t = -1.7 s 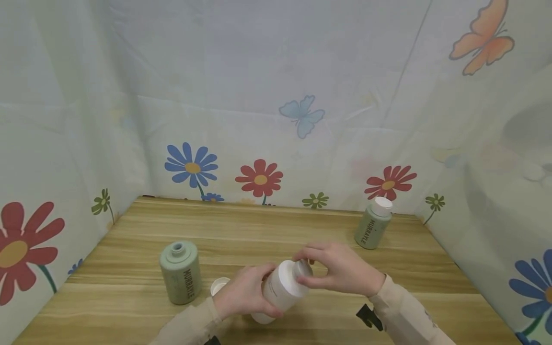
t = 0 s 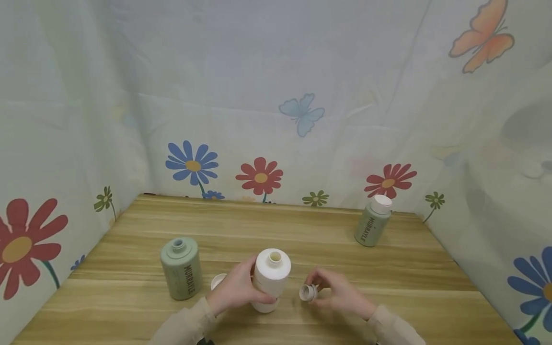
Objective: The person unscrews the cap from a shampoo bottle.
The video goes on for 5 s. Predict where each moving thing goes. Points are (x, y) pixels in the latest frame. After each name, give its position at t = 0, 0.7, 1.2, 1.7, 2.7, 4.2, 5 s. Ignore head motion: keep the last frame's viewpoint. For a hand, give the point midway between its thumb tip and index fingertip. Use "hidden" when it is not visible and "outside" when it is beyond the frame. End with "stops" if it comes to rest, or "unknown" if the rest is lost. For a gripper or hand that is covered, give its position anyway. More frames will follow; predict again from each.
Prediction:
green shampoo bottle: (373, 224) (373, 224) (373, 224) (373, 224) (373, 224) (371, 227) (355, 237)
white bottle cap: (381, 203) (381, 203) (381, 203) (381, 203) (381, 203) (381, 204) (368, 213)
left hand: (270, 275) (269, 272) (270, 269) (266, 249) (343, 229) (356, 219) (353, 224)
right hand: (301, 290) (299, 294) (298, 292) (306, 285) (371, 229) (369, 200) (355, 209)

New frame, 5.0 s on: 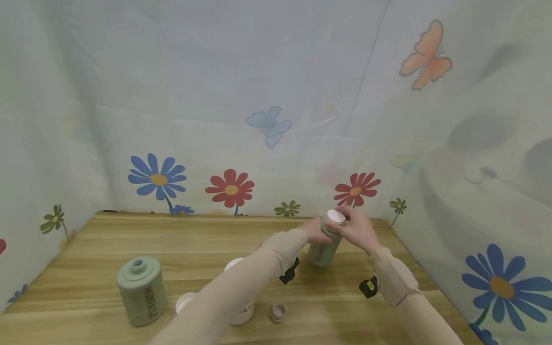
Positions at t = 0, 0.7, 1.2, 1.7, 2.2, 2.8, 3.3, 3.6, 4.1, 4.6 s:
green shampoo bottle: (325, 244) (325, 252) (304, 297) (289, 321) (274, 331) (270, 332) stops
white bottle cap: (335, 219) (339, 221) (318, 267) (305, 293) (297, 308) (294, 312) stops
left hand: (323, 231) (324, 241) (305, 292) (289, 316) (274, 328) (269, 331) stops
right hand: (324, 216) (326, 217) (307, 260) (296, 289) (282, 303) (281, 311) (281, 307) (283, 307) (283, 314) (283, 303)

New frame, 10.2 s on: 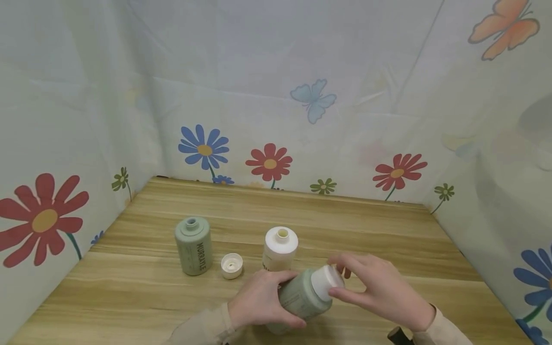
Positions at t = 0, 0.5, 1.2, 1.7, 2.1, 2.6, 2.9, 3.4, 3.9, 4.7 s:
green shampoo bottle: (300, 298) (299, 299) (301, 300) (302, 301) (301, 298) (303, 301) (303, 301) (306, 302) (331, 290) (356, 275)
white bottle cap: (327, 282) (327, 285) (329, 285) (329, 286) (328, 282) (332, 288) (332, 289) (346, 275) (377, 258) (394, 265)
left hand: (299, 298) (299, 299) (301, 301) (301, 300) (299, 298) (301, 302) (301, 301) (305, 299) (330, 284) (353, 269)
right hand: (321, 275) (322, 281) (322, 277) (323, 283) (319, 272) (323, 287) (326, 290) (340, 274) (370, 256) (381, 261)

